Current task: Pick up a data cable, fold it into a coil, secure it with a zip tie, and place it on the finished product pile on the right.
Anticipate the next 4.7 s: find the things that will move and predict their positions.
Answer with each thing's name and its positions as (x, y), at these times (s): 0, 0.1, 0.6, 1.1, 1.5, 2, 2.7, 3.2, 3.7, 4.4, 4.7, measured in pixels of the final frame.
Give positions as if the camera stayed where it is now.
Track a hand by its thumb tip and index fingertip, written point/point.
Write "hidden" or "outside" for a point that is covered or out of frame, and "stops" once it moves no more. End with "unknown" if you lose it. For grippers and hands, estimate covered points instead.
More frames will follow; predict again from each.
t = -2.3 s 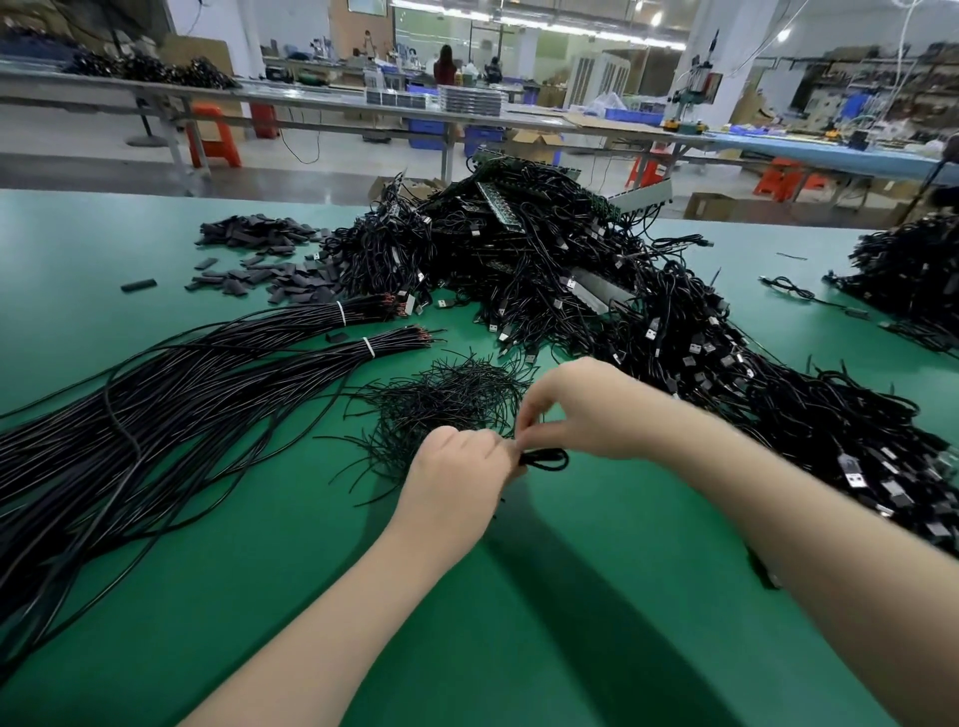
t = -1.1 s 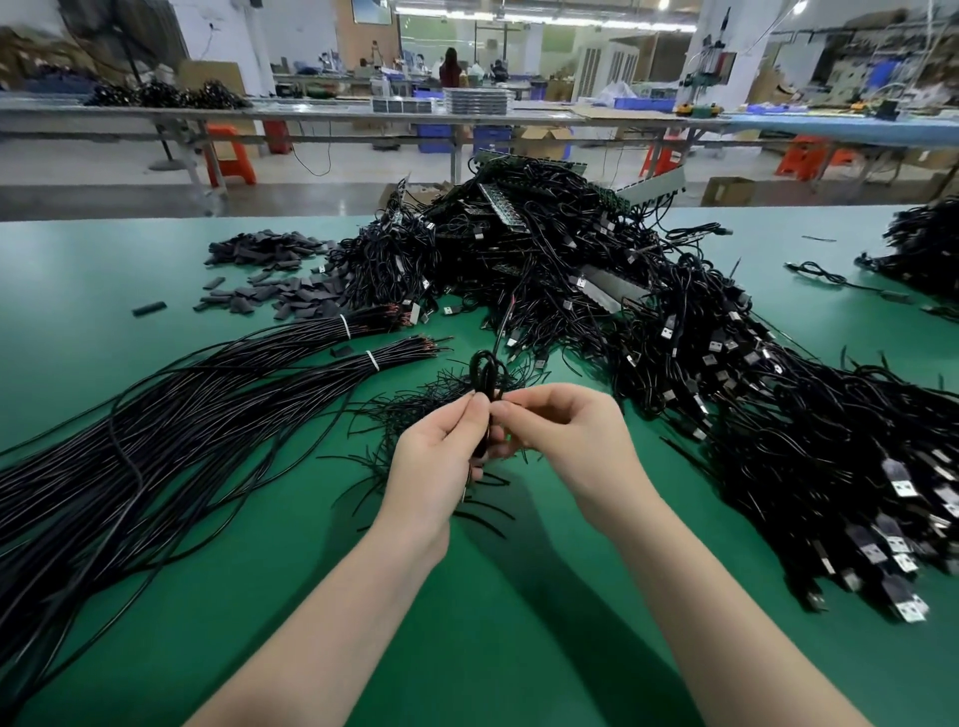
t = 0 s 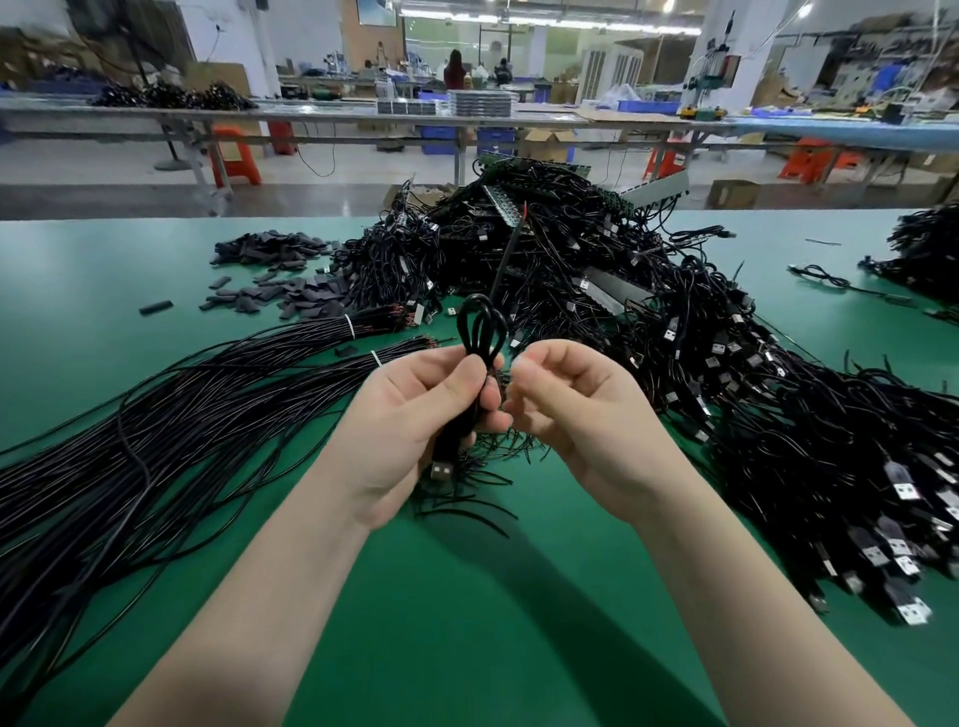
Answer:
black USB data cable: (470, 382) (471, 384) (501, 350) (467, 395) (491, 354) (475, 393) (497, 351) (470, 401) (491, 360) (491, 392) (491, 394)
left hand: (493, 356)/(503, 372) (486, 362)/(503, 385) (499, 363)/(522, 347) (497, 371)/(492, 386) (494, 370)/(498, 360) (497, 363)/(503, 369) (498, 362)/(508, 335) (500, 367)/(507, 376) (485, 372)/(491, 353) (508, 368)/(531, 381) (493, 390)/(521, 390)
right hand: (517, 368)/(515, 373) (515, 364)/(500, 399) (512, 378)/(498, 375) (522, 362)/(505, 363) (501, 375)/(491, 400) (509, 368)/(506, 372) (504, 371)/(494, 369) (521, 375)/(505, 371) (493, 378)/(491, 386) (507, 370)/(495, 361) (490, 392)/(490, 357)

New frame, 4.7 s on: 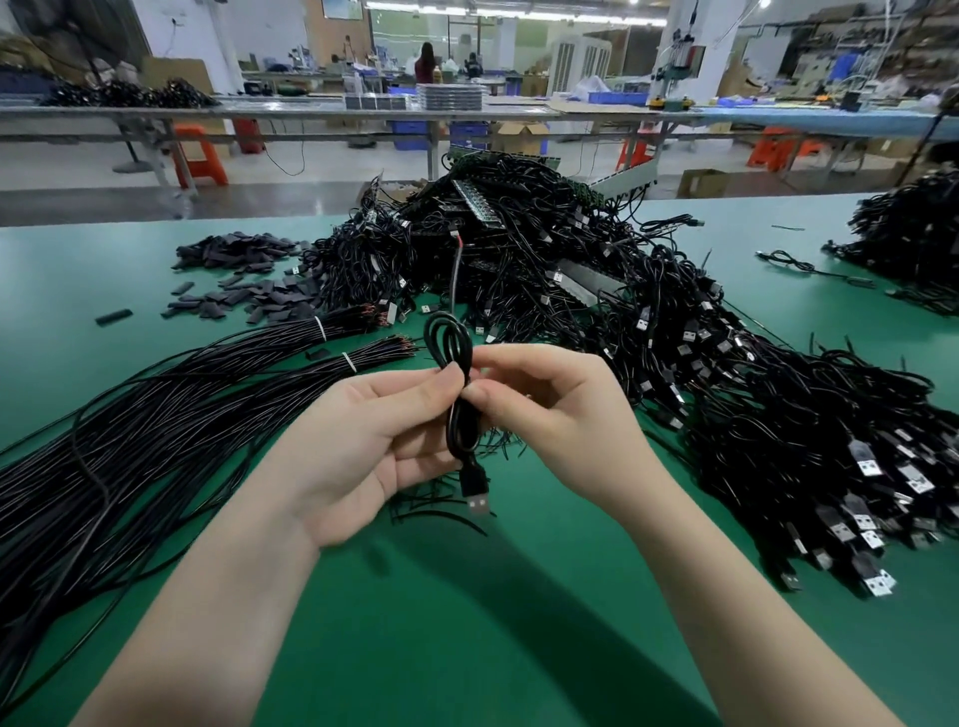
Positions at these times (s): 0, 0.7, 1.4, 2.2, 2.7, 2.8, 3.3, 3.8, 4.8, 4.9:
black USB data cable: (458, 393) (820, 273) hidden hidden hidden hidden hidden hidden hidden hidden
black USB data cable: hidden hidden hidden (93, 372) (117, 498) (110, 468) (574, 452) (536, 357) (444, 464) (444, 469)
left hand: (459, 389)/(490, 388) (509, 404)/(532, 386) (240, 410)/(228, 363) (88, 382)/(93, 375) (138, 561)/(147, 537) (113, 567)/(133, 565) (154, 546)/(161, 545) (497, 325)/(515, 311) (421, 264)/(502, 312) (417, 268)/(500, 332)
right hand: (459, 390)/(456, 355) (812, 281)/(813, 261) (553, 423)/(571, 383) (547, 437)/(548, 399) (82, 424)/(113, 402) (124, 330)/(150, 320) (785, 366)/(779, 401) (538, 388)/(532, 347) (424, 417)/(413, 457) (426, 427)/(403, 469)

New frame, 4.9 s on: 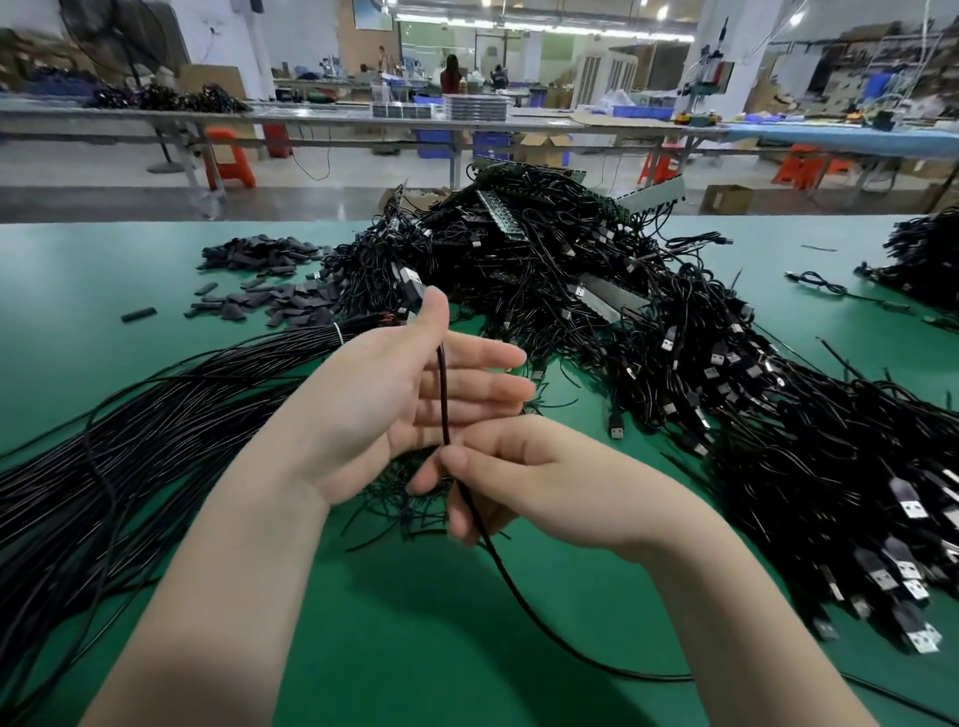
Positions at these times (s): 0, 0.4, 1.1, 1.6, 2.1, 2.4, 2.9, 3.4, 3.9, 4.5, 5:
black USB data cable: (462, 495) (458, 426) (444, 388) (448, 359) (543, 415) (467, 354) (465, 366) (450, 361) (496, 360) (505, 374) (508, 432)
left hand: (444, 284)/(526, 353) (489, 312)/(508, 411) (443, 271)/(541, 325) (425, 265)/(505, 285) (539, 415)/(544, 467) (440, 281)/(514, 294) (451, 284)/(513, 307) (427, 273)/(464, 290) (500, 313)/(525, 352) (528, 314)/(532, 384) (496, 430)/(543, 358)
right hand: (445, 448)/(419, 491) (465, 485)/(546, 511) (467, 456)/(484, 515) (502, 372)/(471, 421) (560, 360)/(563, 425) (496, 389)/(465, 431) (481, 398)/(484, 449) (488, 416)/(476, 446) (476, 390)/(501, 409) (479, 386)/(495, 394) (495, 435)/(509, 470)

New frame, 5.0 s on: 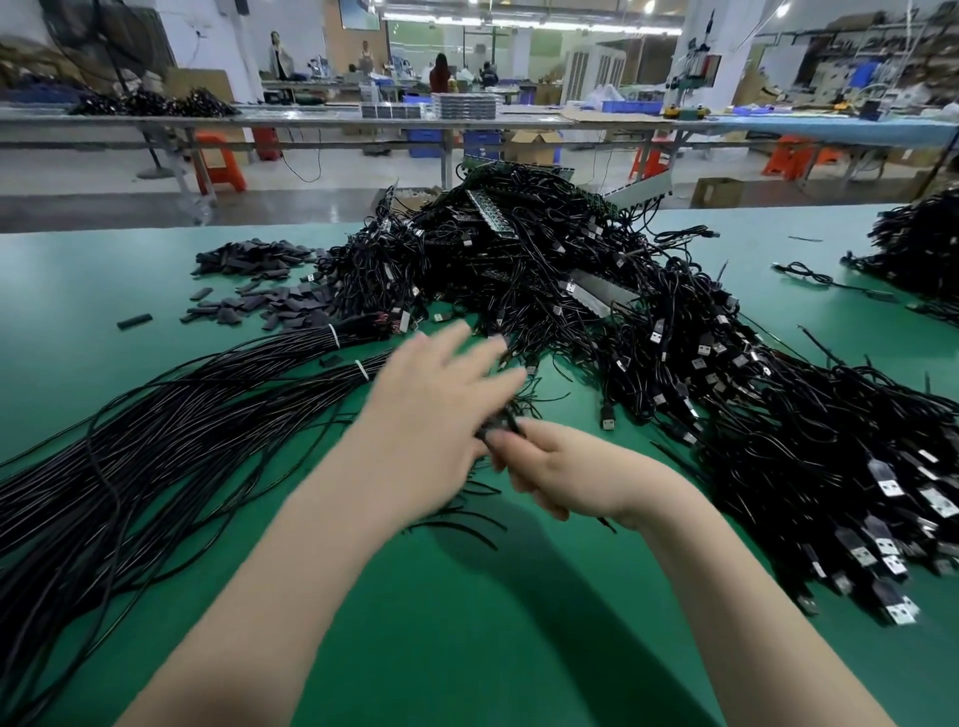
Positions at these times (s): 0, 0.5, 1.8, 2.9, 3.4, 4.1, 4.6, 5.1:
black USB data cable: (501, 426) hidden (437, 425) (526, 408) (551, 505) (462, 429) (463, 420) (490, 452)
thin black twist tie: hidden hidden (547, 435) (481, 465) (514, 492) (473, 450) (474, 436) (500, 439)
left hand: (488, 424)/(532, 353) (478, 573)/(465, 543) (445, 441)/(438, 491) (479, 463)/(471, 471) (527, 505)/(510, 513) (463, 441)/(472, 478) (463, 428)/(490, 421) (504, 444)/(509, 428)
right hand: (487, 429)/(502, 462) (494, 515)/(531, 528) (538, 418)/(535, 410) (475, 457)/(479, 457) (507, 488)/(528, 480) (476, 451)/(477, 462) (476, 442)/(479, 451) (501, 438)/(498, 448)

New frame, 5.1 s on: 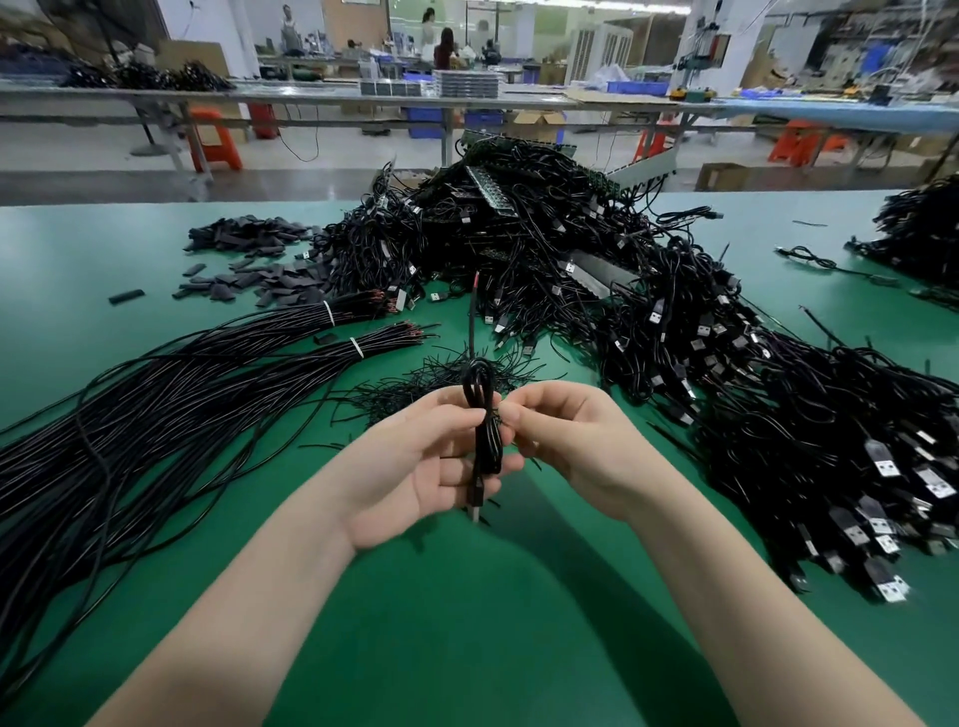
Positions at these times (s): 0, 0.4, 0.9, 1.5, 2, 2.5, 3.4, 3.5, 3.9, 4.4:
black USB data cable: (484, 426) (463, 431) (465, 446) (459, 437) (457, 437) (461, 416) (425, 372) (436, 383) (456, 407) (446, 412)
thin black twist tie: (494, 414) (474, 418) (480, 426) (473, 421) (472, 422) (484, 399) (457, 364) (475, 381) (472, 391) (467, 393)
left hand: (498, 418)/(504, 402) (487, 428)/(478, 411) (480, 445)/(490, 416) (491, 434)/(488, 408) (488, 433)/(486, 410) (492, 411)/(480, 394) (451, 361)/(450, 359) (452, 374)/(465, 367) (478, 386)/(487, 375) (487, 392)/(476, 409)
right hand: (496, 413)/(493, 423) (478, 416)/(479, 427) (482, 429)/(472, 445) (473, 424)/(458, 428) (472, 426)/(458, 422) (469, 408)/(472, 406) (508, 362)/(503, 355) (481, 369)/(463, 389) (475, 398)/(463, 408) (499, 381)/(484, 388)

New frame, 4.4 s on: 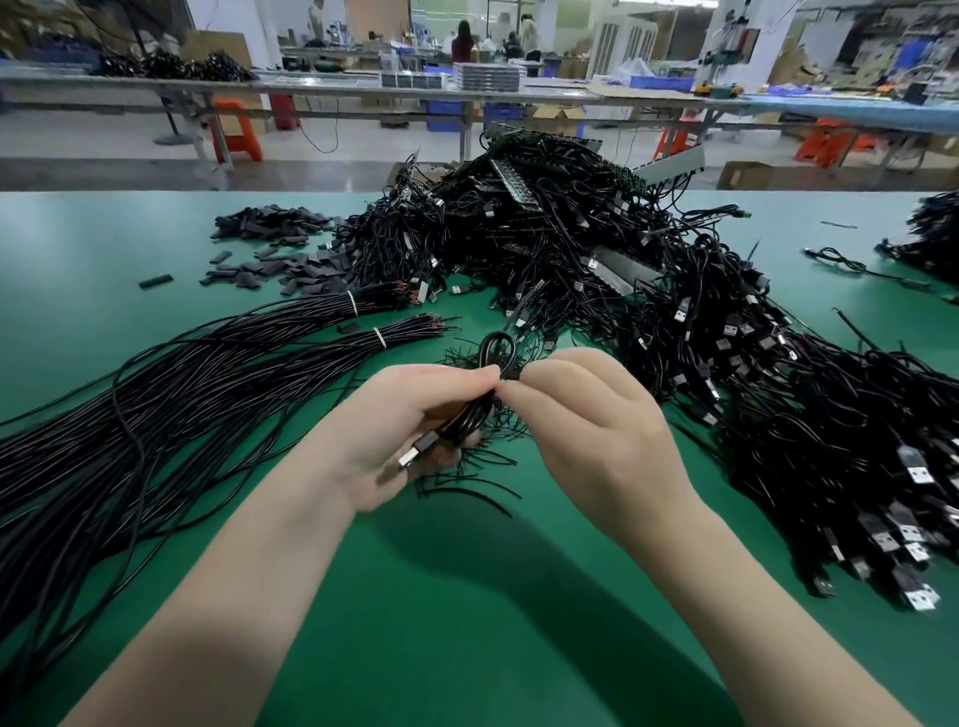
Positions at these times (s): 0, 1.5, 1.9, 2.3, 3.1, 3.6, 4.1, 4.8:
black USB data cable: (477, 402) (494, 386) (498, 370) (507, 365) (509, 374) (510, 386) (511, 404) hidden
thin black twist tie: (496, 384) (512, 358) (507, 360) (516, 364) (524, 361) (512, 362) (519, 392) hidden
left hand: (518, 384)/(505, 400) (520, 364)/(520, 381) (509, 348)/(512, 331) (514, 362)/(520, 331) (534, 357)/(550, 389) (504, 359)/(545, 392) (526, 405)/(535, 420) (443, 366)/(460, 357)
right hand: (528, 373)/(513, 379) (531, 369)/(517, 359) (509, 364)/(507, 382) (521, 363)/(505, 360) (538, 363)/(514, 352) (520, 369)/(529, 355) (508, 389)/(499, 420) (861, 383)/(873, 426)

